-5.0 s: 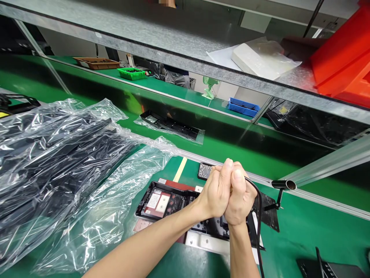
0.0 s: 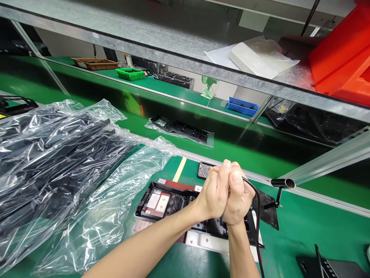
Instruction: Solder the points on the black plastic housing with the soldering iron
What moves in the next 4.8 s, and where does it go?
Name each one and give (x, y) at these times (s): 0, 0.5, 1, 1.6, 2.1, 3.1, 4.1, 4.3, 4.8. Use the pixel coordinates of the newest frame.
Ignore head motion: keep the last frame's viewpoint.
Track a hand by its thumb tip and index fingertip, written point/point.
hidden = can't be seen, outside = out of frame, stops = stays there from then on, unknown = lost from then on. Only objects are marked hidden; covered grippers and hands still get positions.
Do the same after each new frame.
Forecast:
yellow-handled soldering iron: (235, 189) (235, 189) (236, 190) (227, 191) (219, 196) (214, 196) stops
right hand: (233, 173)/(215, 174) (233, 173)/(215, 174) (235, 175)/(219, 170) (237, 172)/(219, 166) (242, 173)/(231, 194) (241, 174)/(231, 195) (238, 174)/(230, 196) stops

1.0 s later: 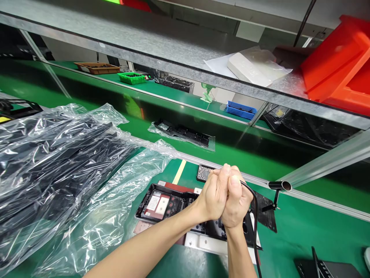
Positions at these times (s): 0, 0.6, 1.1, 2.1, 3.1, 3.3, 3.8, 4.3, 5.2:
yellow-handled soldering iron: (233, 192) (225, 192) (217, 197) (212, 197) (211, 197) stops
right hand: (232, 177)/(217, 172) (234, 174)/(217, 168) (238, 175)/(228, 195) (237, 176)/(228, 196) (235, 176)/(228, 197) stops

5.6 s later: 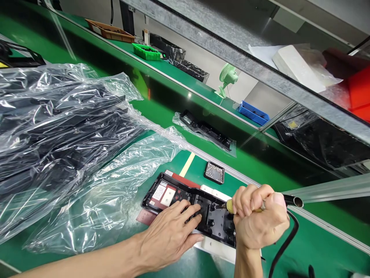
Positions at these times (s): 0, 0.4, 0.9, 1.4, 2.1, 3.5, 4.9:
right hand: (271, 189)/(256, 209) (271, 190)/(258, 210) (273, 190)/(258, 210) (273, 191)/(260, 211) (272, 188)/(259, 210) (271, 190)/(260, 210) (258, 181)/(252, 201)

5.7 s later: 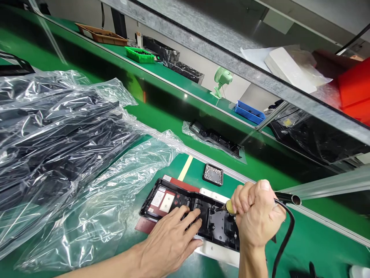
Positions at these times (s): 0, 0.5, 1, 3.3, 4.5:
yellow-handled soldering iron: (234, 206) (233, 206) (234, 206) hidden (318, 213)

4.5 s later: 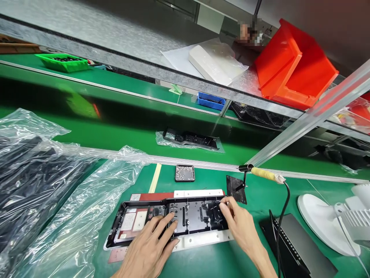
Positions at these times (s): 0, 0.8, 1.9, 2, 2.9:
black plastic housing: (178, 219) (175, 224) (193, 244) (196, 243) (189, 240)
left hand: (173, 238)/(177, 222) (167, 250)/(176, 232) (65, 252)/(69, 231) (80, 253)/(74, 227) (101, 249)/(92, 220)
right hand: (223, 204)/(223, 206) (226, 213)/(225, 209) (247, 235)/(246, 224) (246, 234)/(245, 224) (244, 232)/(243, 226)

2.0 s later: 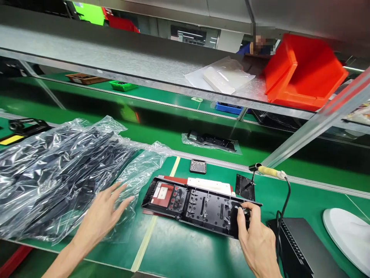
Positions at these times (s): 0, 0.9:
left hand: (129, 198)/(126, 185) (139, 203)/(135, 184)

